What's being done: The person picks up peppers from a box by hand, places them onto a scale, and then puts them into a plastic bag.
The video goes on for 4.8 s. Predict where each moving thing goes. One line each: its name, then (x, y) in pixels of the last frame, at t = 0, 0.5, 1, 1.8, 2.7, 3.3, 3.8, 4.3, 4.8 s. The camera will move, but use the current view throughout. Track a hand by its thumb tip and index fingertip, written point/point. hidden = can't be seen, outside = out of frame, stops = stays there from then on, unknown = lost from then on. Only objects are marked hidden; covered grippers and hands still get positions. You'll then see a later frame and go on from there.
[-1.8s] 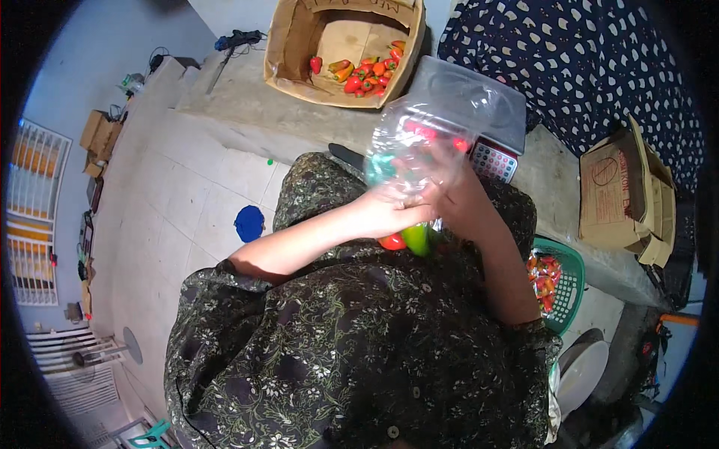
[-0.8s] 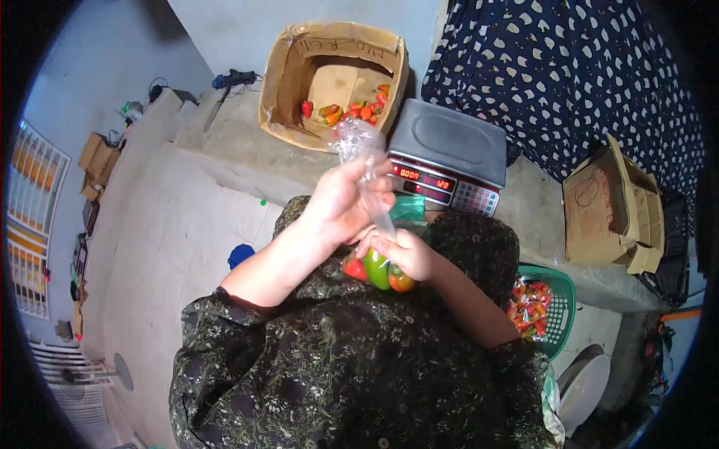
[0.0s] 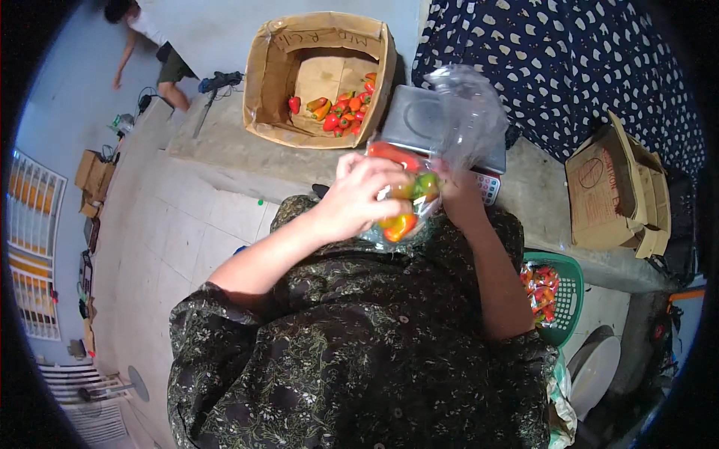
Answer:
clear bag filled with red and green peppers: (404, 193) (417, 180) (430, 179) (421, 206) (425, 218) (425, 195) (419, 213) (395, 201) (402, 156)
left hand: (387, 211)/(404, 210) (404, 166)/(413, 159) (417, 170)/(414, 151) (405, 136)/(412, 154) (420, 192)/(414, 187) (418, 195)/(411, 200) (413, 178)/(417, 168) (425, 179)/(427, 184) (425, 169)/(430, 183)
right hand: (439, 160)/(433, 171) (451, 162)/(446, 159) (454, 165)/(450, 163) (416, 188)/(415, 205) (408, 204)/(408, 217) (419, 170)/(415, 168) (428, 177)/(419, 178) (429, 163)/(415, 164) (426, 154)/(422, 160)

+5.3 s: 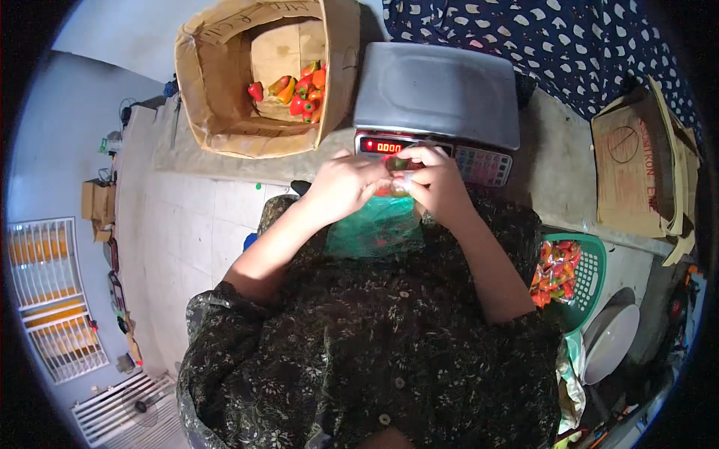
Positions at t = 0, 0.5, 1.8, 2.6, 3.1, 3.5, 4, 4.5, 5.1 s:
clear bag filled with red and green peppers: (393, 180) (386, 211) (388, 215) (503, 220) hidden hidden hidden hidden hidden
empty clear plastic bag: hidden hidden hidden hidden hidden (379, 233) (316, 199) (379, 175) (391, 180)
left hand: (389, 187)/(382, 184) (386, 182)/(380, 192) (381, 198)/(387, 187) (383, 210)/(382, 165) (383, 253)/(390, 246) (376, 253)/(375, 249) (235, 137)/(259, 121) (305, 158)/(306, 156) (329, 197)/(327, 192)
right hand: (401, 185)/(404, 180) (393, 192)/(402, 192) (393, 204)/(395, 201) (555, 219)/(544, 216) (482, 235)/(482, 223) (402, 257)/(392, 235) (402, 245)/(401, 233) (467, 193)/(419, 161) (440, 164)/(434, 151)

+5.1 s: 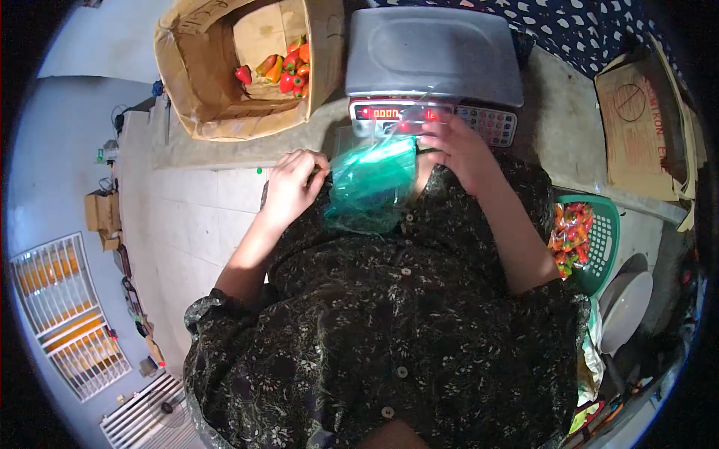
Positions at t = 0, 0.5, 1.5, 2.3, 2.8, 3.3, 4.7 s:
empty clear plastic bag: (388, 146) (409, 122) (409, 120) (422, 165) (421, 127) (415, 143) (412, 122)
left hand: (322, 171)/(319, 165) (407, 132)/(406, 94) (392, 123)/(384, 112) (436, 145)/(436, 122) (458, 147)/(459, 135) (405, 134)/(406, 116) (413, 153)/(397, 159)
right hand: (440, 124)/(433, 111) (414, 116)/(408, 114) (431, 118)/(427, 134) (419, 147)/(403, 142) (441, 114)/(431, 130) (431, 121)/(429, 124) (411, 139)/(411, 147)

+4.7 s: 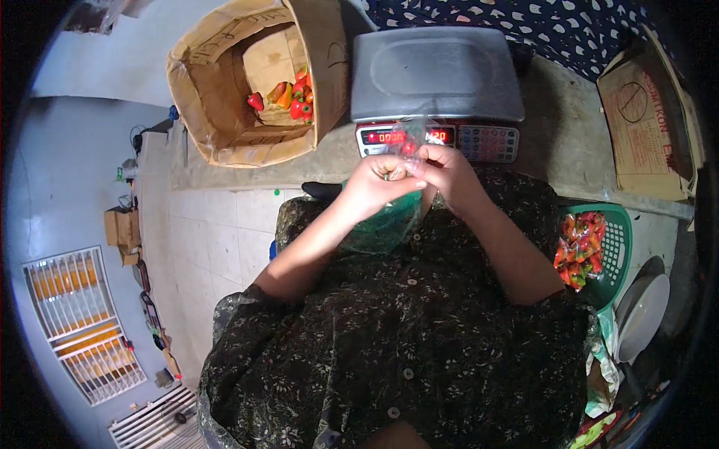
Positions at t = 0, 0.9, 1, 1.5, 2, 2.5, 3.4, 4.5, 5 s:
empty clear plastic bag: (411, 146) (407, 179) (407, 177) (414, 162) (415, 161) (432, 144) (403, 186) (392, 192) (388, 192)
round orange-red pepper: hidden hidden hidden hidden hidden hidden hidden (248, 65) (397, 36)
small deep red pepper: hidden hidden hidden hidden hidden hidden hidden (260, 83) (336, 75)
plump orange-red pepper: hidden hidden hidden hidden hidden hidden hidden (238, 96) (414, 58)
small tapered orange-red pepper: hidden hidden hidden hidden hidden hidden hidden (222, 78) (428, 60)
left hand: (414, 175)/(399, 182) (392, 161)/(393, 149) (389, 159)/(390, 148) (398, 146)/(401, 140) (395, 140)/(395, 139) (408, 161)/(420, 150) (325, 88)/(315, 70) (219, 78)/(239, 71) (428, 77)/(420, 49)
right hand: (411, 162)/(412, 169) (404, 179)/(405, 168) (408, 177)/(408, 172) (428, 163)/(432, 161) (435, 145)/(426, 152) (462, 140)/(466, 136) (434, 189)/(428, 186) (426, 190)/(419, 191) (421, 190)/(414, 191)

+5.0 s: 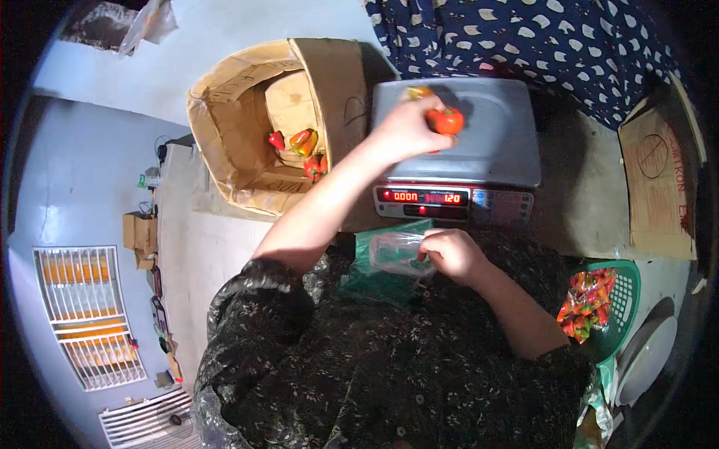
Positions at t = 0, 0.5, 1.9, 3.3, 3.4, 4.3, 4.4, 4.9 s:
empty clear plastic bag: (399, 253) (408, 253) (443, 227) (425, 236) (424, 237) (397, 245) stops
round orange-red pepper: (419, 95) hidden (476, 105) stops
small deep red pepper: (357, 124) (442, 132) stops
plump orange-red pepper: (435, 118) hidden (467, 138) stops
small tapered orange-red pepper: (449, 121) (496, 132) (485, 130) stops
long orange pepper: hidden hidden hidden hidden hidden (274, 95) (310, 92) (425, 142)
pointed red pepper: hidden hidden hidden hidden hidden (314, 137) (339, 141) (394, 135)
left hand: (447, 142)/(442, 109) (492, 141)/(500, 116) (324, 149)/(306, 126) (330, 101)/(323, 101) (353, 94)/(344, 87) (290, 107)/(296, 99) (315, 120)/(320, 108) (415, 151)/(420, 134)
right hand: (430, 254)/(424, 253) (435, 256)/(426, 254) (462, 238)/(455, 234) (449, 246)/(442, 243) (451, 246)/(445, 243) (430, 253)/(421, 250) stops

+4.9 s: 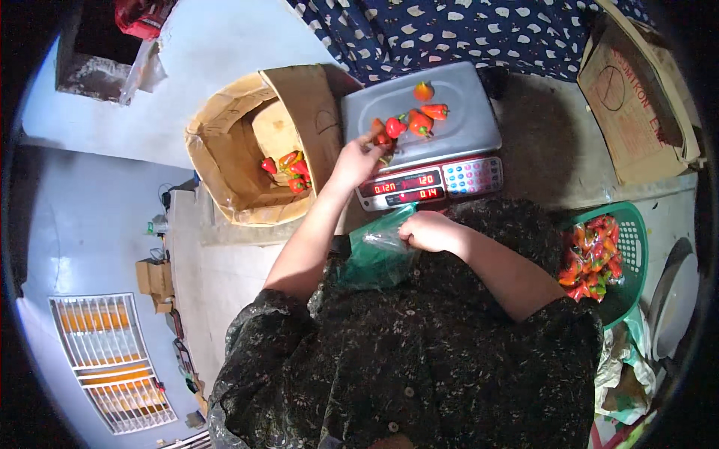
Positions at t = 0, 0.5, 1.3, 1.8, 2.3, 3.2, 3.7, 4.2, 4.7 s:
empty clear plastic bag: (384, 239) (385, 246) (383, 241) (383, 243) (382, 243) (379, 242) (370, 244) (379, 231) (400, 204)
round orange-red pepper: (424, 91) (424, 91) (424, 91) (424, 91) (424, 91) (295, 80) hidden hidden hidden
small deep red pepper: (395, 127) (395, 127) (395, 127) (395, 127) (395, 127) (395, 127) (395, 127) (395, 127) (358, 155)
long orange pepper: (380, 134) (385, 135) (385, 135) (385, 135) (385, 135) (385, 135) (385, 135) (382, 133) (377, 175)
pointed red pepper: (326, 130) (365, 119) (388, 107) stops
left hand: (381, 147)/(383, 131) (355, 99)/(356, 97) (386, 77)/(379, 86) (390, 65)/(387, 68) (399, 62)/(406, 64) (271, 72)/(283, 69) (244, 142)/(221, 133) (407, 135)/(389, 121) (345, 160)/(371, 138)
right hand: (412, 241)/(405, 240) (411, 249)/(402, 247) (415, 244)/(405, 245) (416, 246)/(405, 245) (411, 248)/(399, 248) (416, 246)/(405, 245) (399, 242)/(393, 242) (408, 227)/(397, 224) (413, 207)/(397, 180)

